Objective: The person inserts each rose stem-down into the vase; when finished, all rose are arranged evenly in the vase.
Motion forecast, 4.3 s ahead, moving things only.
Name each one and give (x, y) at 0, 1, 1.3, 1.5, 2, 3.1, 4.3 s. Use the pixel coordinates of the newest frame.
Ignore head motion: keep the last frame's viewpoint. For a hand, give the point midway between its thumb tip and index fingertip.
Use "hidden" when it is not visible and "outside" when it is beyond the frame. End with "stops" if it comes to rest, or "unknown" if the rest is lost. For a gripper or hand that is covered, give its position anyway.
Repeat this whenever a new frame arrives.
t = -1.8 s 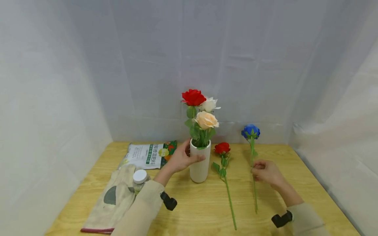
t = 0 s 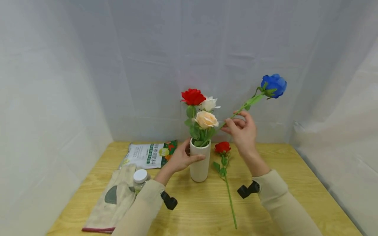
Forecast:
blue rose: (248, 104) (224, 120) (223, 119) (215, 124) (215, 125) (218, 127) (218, 127)
right hand: (223, 118) (209, 128) (211, 126) (207, 134) (206, 137) (221, 166) (222, 175)

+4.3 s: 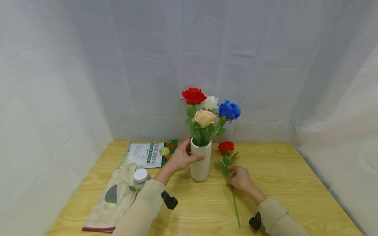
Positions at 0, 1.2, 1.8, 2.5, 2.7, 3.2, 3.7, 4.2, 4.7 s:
red rose: (229, 172) (236, 151) (249, 128) (262, 109) (260, 106) (250, 104) (251, 104) (243, 107) (233, 112)
right hand: (222, 174) (230, 153) (236, 134) (238, 117) (235, 115) (226, 115) (227, 115) (221, 120) (210, 125)

